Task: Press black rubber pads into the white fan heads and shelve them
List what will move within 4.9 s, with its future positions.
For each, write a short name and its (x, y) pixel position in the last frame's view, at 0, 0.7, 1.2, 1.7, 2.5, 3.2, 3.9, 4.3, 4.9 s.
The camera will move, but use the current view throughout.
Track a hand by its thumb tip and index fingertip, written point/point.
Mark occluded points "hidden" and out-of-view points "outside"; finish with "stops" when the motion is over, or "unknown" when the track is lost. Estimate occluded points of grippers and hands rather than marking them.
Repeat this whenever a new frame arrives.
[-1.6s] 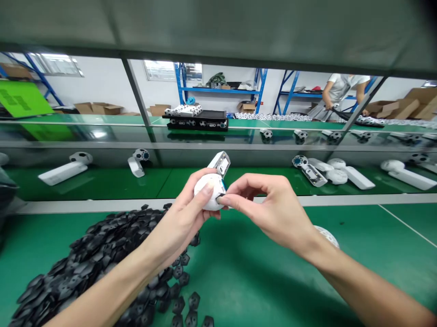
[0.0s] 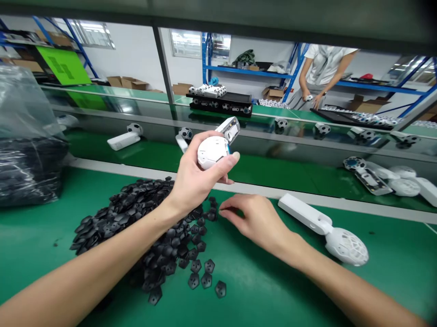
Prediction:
white handheld fan with ball-shaped head: (218, 146) (209, 141) (208, 133) (224, 148) (229, 149) (225, 146) (241, 153) (239, 152) (219, 133)
black pentagonal rubber pad: hidden (216, 218) (228, 229) (235, 182) (245, 174) (238, 179) hidden hidden (222, 163)
left hand: (243, 156)/(224, 139) (213, 135)/(212, 138) (218, 141)/(217, 139) (228, 153)/(231, 158) (230, 163)/(238, 166) (245, 177)/(236, 166) (255, 186)/(246, 183) (260, 184)/(244, 177) (245, 167)/(225, 153)
right hand: (223, 211)/(219, 213) (213, 227)/(217, 226) (245, 235)/(233, 240) (245, 185)/(232, 181) (246, 176)/(248, 178) (234, 182)/(241, 186) (237, 203)/(224, 158) (240, 191)/(228, 158) (217, 217)/(218, 211)

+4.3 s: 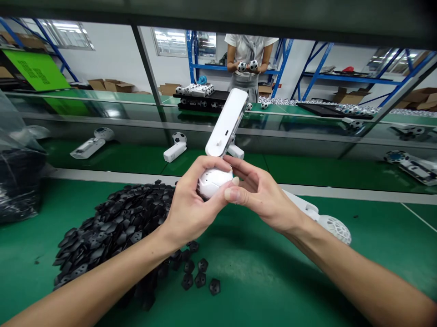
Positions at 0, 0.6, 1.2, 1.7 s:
white handheld fan with ball-shaped head: (221, 152) (200, 134) (209, 143) (213, 145)
black pentagonal rubber pad: hidden (213, 210) (226, 175) (233, 170)
left hand: (242, 182)/(228, 175) (228, 166)/(208, 153) (201, 150)/(197, 138) (229, 184)/(216, 160)
right hand: (221, 191)/(213, 158) (209, 217)/(211, 212) (222, 180)/(222, 176) (233, 167)/(232, 172)

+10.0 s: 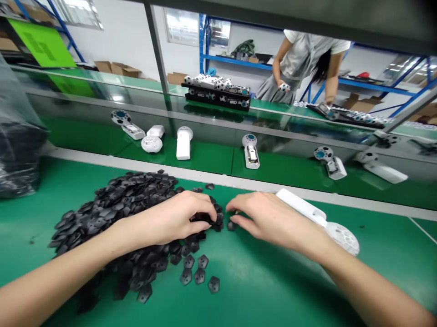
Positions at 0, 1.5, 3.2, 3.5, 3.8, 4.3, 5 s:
left hand: (208, 225)/(216, 226) (196, 240)/(202, 235) unknown

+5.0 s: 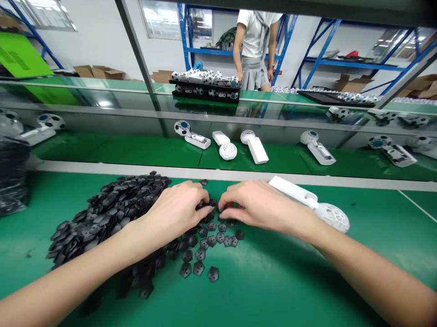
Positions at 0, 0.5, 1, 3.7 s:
left hand: (207, 206)/(204, 207) (206, 207)/(199, 207) (199, 193)/(192, 197) unknown
right hand: (223, 215)/(223, 213) (211, 199)/(209, 202) (207, 205)/(207, 201) unknown

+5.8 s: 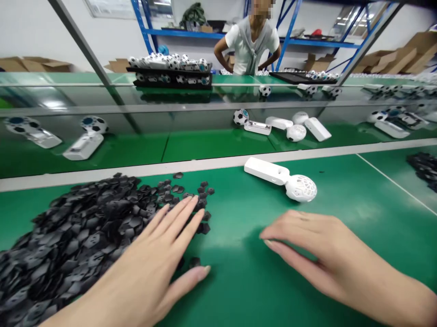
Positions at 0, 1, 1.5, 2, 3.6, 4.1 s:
left hand: (204, 265)/(205, 215) (172, 222)/(174, 219) (171, 205)/(175, 209) (181, 213)/(180, 213) (55, 130)/(51, 160) (19, 112)/(33, 123)
right hand: (274, 242)/(263, 246) (187, 218)/(182, 211) (190, 211)/(189, 213) (199, 206)/(198, 207) (198, 190)/(196, 199) (199, 192)/(194, 198)

